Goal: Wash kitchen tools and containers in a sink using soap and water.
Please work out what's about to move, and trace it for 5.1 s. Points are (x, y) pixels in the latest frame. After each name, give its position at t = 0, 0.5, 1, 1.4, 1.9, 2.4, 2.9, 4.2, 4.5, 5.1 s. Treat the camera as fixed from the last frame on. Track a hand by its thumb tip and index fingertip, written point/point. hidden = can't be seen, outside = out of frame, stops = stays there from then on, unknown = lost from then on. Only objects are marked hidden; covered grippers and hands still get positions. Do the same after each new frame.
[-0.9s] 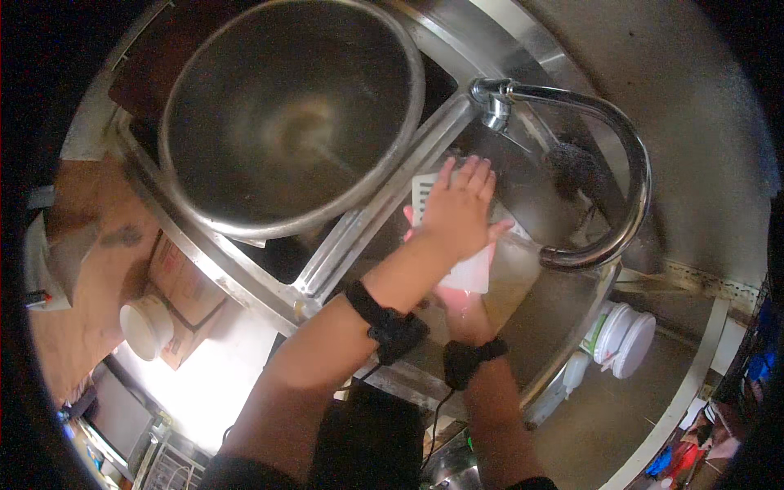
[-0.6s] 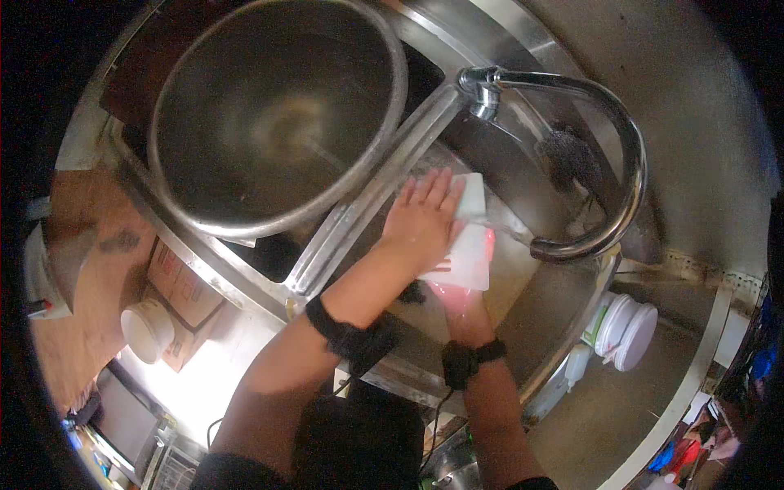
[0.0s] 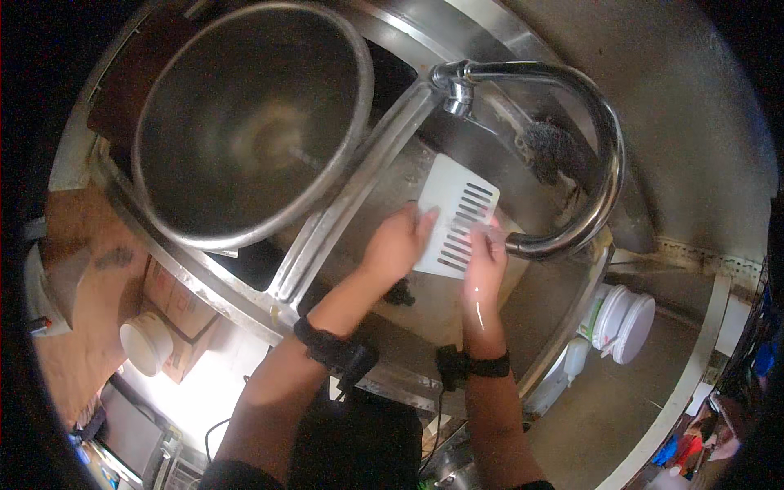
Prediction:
white slotted plastic scraper: (453, 217) (445, 214) (448, 218) (440, 215) (510, 245) (468, 265) (447, 233) (507, 392) (492, 453) (465, 468)
left hand: (434, 221)/(423, 217) (460, 226)/(462, 179) (425, 210)/(413, 214) (434, 222)/(431, 222) (422, 220)/(432, 221) (435, 207)/(471, 226) (451, 206)/(436, 207) (479, 381)/(475, 371) (482, 450)/(482, 447) (465, 463)/(460, 461)
right hand: (477, 227)/(484, 212) (470, 224)/(451, 207) (466, 211)/(457, 211) (476, 213)/(466, 214) (538, 252)/(540, 253) (498, 251)/(506, 242) (472, 219)/(466, 218) (519, 420)/(518, 411) unknown

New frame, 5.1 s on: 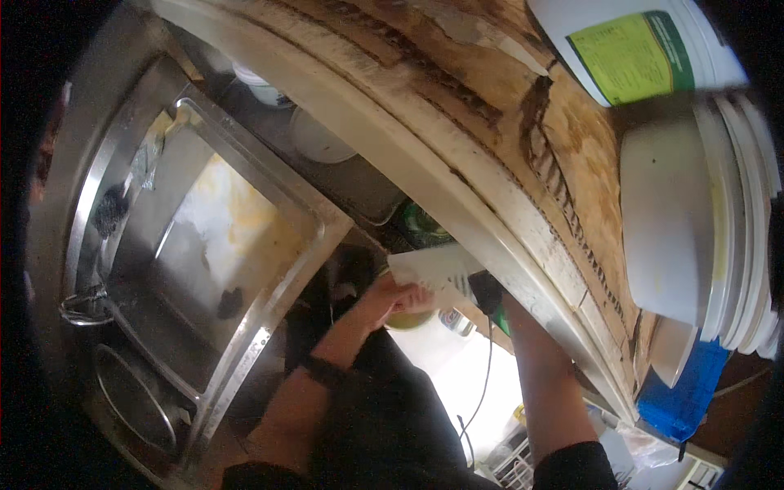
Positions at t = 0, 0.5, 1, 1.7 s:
white slotted plastic scraper: (434, 274) (443, 249) (340, 248) (150, 366)
left hand: (415, 279)/(422, 277) (429, 240)/(431, 237) (313, 265)/(318, 247) (172, 396)/(147, 368)
right hand: (477, 260)/(494, 233) (436, 219)/(448, 191) (378, 252)/(390, 209) (166, 393)/(126, 334)

